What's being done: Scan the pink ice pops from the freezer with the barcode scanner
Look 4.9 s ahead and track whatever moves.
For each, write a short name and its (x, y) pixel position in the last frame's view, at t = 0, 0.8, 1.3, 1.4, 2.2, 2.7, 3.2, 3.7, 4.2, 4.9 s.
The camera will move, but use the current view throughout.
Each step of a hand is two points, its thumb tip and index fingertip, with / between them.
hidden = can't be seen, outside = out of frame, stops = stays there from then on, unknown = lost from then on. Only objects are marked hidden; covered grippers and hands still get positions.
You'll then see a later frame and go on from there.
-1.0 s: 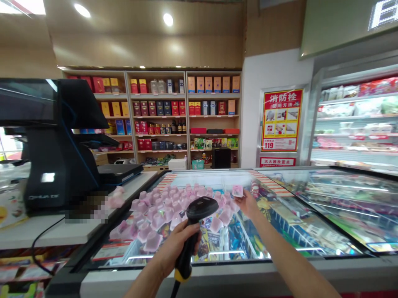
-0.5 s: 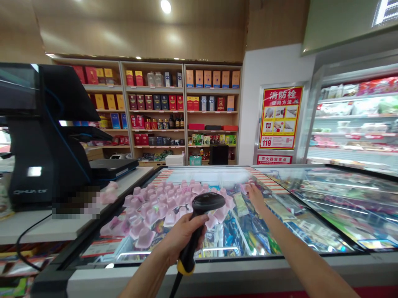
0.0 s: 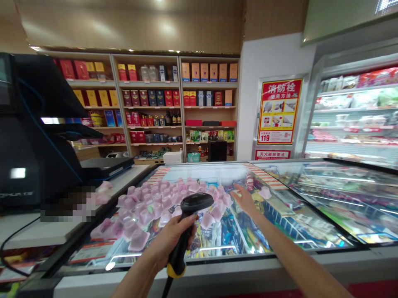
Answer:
black and yellow barcode scanner: (189, 223) (197, 233) (183, 225) (181, 226) (187, 242) (184, 230) (172, 235) (185, 240) (188, 229) (175, 238)
pink ice pop cup: (228, 201) (239, 188) (254, 187) (265, 199) stops
pink ice pop cup: hidden hidden hidden hidden (234, 191) (249, 193) (256, 197) (256, 197) hidden hidden
pink ice pop cup: hidden hidden hidden hidden hidden hidden (218, 197) (232, 195) (244, 197) (258, 198)
left hand: (197, 216)/(196, 226) (207, 226)/(205, 237) (192, 217)/(189, 228) (191, 218)/(189, 228) (199, 232)/(197, 242) (194, 222)/(194, 234) (182, 227)/(180, 237) (196, 233)/(194, 246) (198, 222)/(196, 236) (187, 229)/(184, 243)
right hand: (236, 192)/(236, 186) (244, 185)/(242, 184) (250, 190)/(249, 185) (234, 195)/(233, 189) (240, 188)/(240, 189) (253, 190)/(252, 187) (221, 201)/(218, 191) (237, 198)/(234, 191) (247, 200)/(245, 193) (222, 214)/(218, 200)

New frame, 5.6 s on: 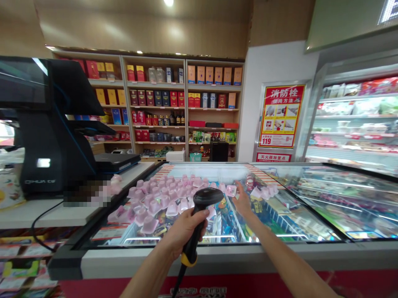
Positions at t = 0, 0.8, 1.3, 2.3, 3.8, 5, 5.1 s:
black and yellow barcode scanner: (200, 216) (195, 214) (179, 223) (194, 213) (193, 215) (179, 216) (183, 217)
pink ice pop cup: (231, 190) (245, 191) (280, 210) stops
pink ice pop cup: hidden hidden (212, 206) (245, 191) (256, 192) hidden hidden
pink ice pop cup: hidden hidden hidden hidden (233, 187) (245, 195) (245, 195)
left hand: (209, 209)/(207, 223) (205, 207)/(201, 217) (190, 216)/(188, 225) (203, 208)/(200, 217) (205, 208)/(200, 218) (189, 209)/(186, 220) (194, 210)/(191, 221)
right hand: (235, 197)/(235, 181) (248, 196)/(247, 185) (215, 210)/(212, 205) (244, 191)/(244, 192) (236, 185)/(237, 184) unknown

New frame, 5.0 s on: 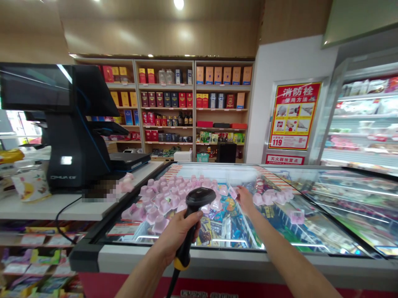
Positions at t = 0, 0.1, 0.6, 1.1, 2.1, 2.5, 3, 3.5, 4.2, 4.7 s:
black and yellow barcode scanner: (193, 218) (197, 219) (203, 219) (192, 215) (200, 221) (211, 220) (193, 213) (188, 216) (199, 216) (190, 213)
pink ice pop cup: hidden (236, 192) (244, 194) (251, 196) hidden hidden hidden hidden hidden hidden
pink ice pop cup: hidden hidden hidden (218, 205) (239, 193) (239, 193) (244, 196) (246, 196) hidden hidden
pink ice pop cup: hidden hidden hidden hidden hidden hidden (218, 194) (217, 196) (238, 194) (246, 190)
left hand: (203, 211)/(199, 222) (208, 213)/(204, 223) (214, 212)/(210, 223) (201, 208)/(199, 219) (210, 214)/(207, 225) (220, 214)/(218, 227) (203, 207)/(200, 217) (198, 210)/(197, 221) (208, 210)/(205, 222) (199, 207)/(197, 217)

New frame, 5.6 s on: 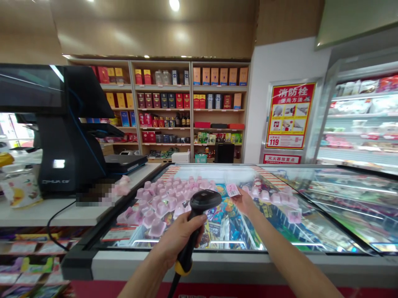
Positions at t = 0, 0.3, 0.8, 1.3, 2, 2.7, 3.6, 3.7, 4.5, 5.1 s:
black and yellow barcode scanner: (197, 222) (201, 223) (181, 217) (173, 219) (195, 222) (180, 221) (189, 228) (189, 227) (180, 218) (178, 223)
pink ice pop cup: (233, 190) (237, 190) (240, 193) (236, 193) hidden hidden hidden hidden hidden hidden
pink ice pop cup: hidden hidden (211, 187) (203, 182) (230, 193) (238, 195) hidden hidden hidden hidden
pink ice pop cup: hidden hidden hidden hidden hidden hidden (223, 194) (224, 195) (233, 196) (239, 197)
pink ice pop cup: hidden hidden hidden hidden hidden hidden hidden hidden (211, 191) (221, 190)
left hand: (207, 215)/(204, 225) (211, 215)/(209, 228) (191, 211)/(188, 220) (183, 211)/(181, 221) (205, 213)/(202, 225) (190, 213)/(187, 221) (200, 220)/(196, 232) (200, 219)/(197, 231) (191, 210)/(187, 219) (188, 213)/(185, 225)
right hand: (236, 187)/(235, 188) (239, 186)/(235, 186) (240, 195)/(238, 190) (206, 183)/(207, 178) (233, 189)/(229, 191) (237, 196)/(237, 191) (228, 191)/(226, 192) (229, 191)/(226, 192) (227, 194)/(225, 186) (220, 189)/(219, 186)

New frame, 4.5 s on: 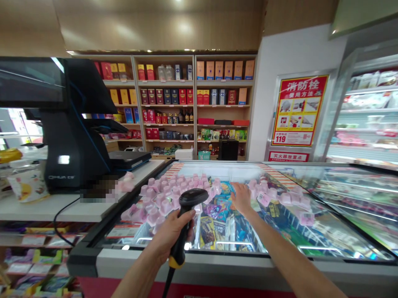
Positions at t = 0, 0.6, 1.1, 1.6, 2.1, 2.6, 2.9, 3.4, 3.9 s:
black and yellow barcode scanner: (185, 218) (184, 223) (197, 224) (191, 217) (181, 219) (199, 222) (200, 222) (186, 217) (179, 216)
pink ice pop cup: (216, 189) (227, 188) (233, 192) (241, 195) (240, 195) hidden hidden hidden hidden
pink ice pop cup: hidden hidden hidden hidden (212, 193) (230, 192) (229, 193) (240, 191) (239, 191)
left hand: (197, 210)/(193, 219) (195, 213)/(191, 226) (209, 214)/(205, 228) (201, 209)/(200, 220) (192, 210)/(189, 220) (210, 214)/(207, 226) (212, 213)/(208, 224) (195, 209)/(193, 218) (189, 208)/(186, 217)
right hand: (233, 192)/(231, 184) (226, 187)/(224, 184) (236, 187)/(232, 185) (239, 194)/(237, 190) (210, 197)/(213, 187) (229, 193)/(230, 185) (230, 196)/(232, 187) (239, 193)/(241, 184) (217, 185)/(214, 180)

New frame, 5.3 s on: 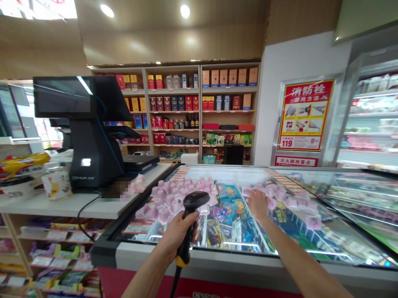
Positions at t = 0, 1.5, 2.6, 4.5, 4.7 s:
black and yellow barcode scanner: (190, 219) (207, 226) (186, 231) (199, 220) (201, 220)
pink ice pop cup: hidden (247, 200) (255, 206) hidden hidden
pink ice pop cup: hidden hidden (216, 202) (230, 192) (233, 193)
left hand: (200, 210)/(196, 220) (217, 219)/(214, 229) (196, 222)/(194, 233) (208, 212)/(206, 224) (211, 213)/(208, 223)
right hand: (248, 197)/(246, 191) (247, 197)/(245, 192) (219, 200)/(218, 197) (234, 190)/(232, 188) (236, 190)/(234, 187)

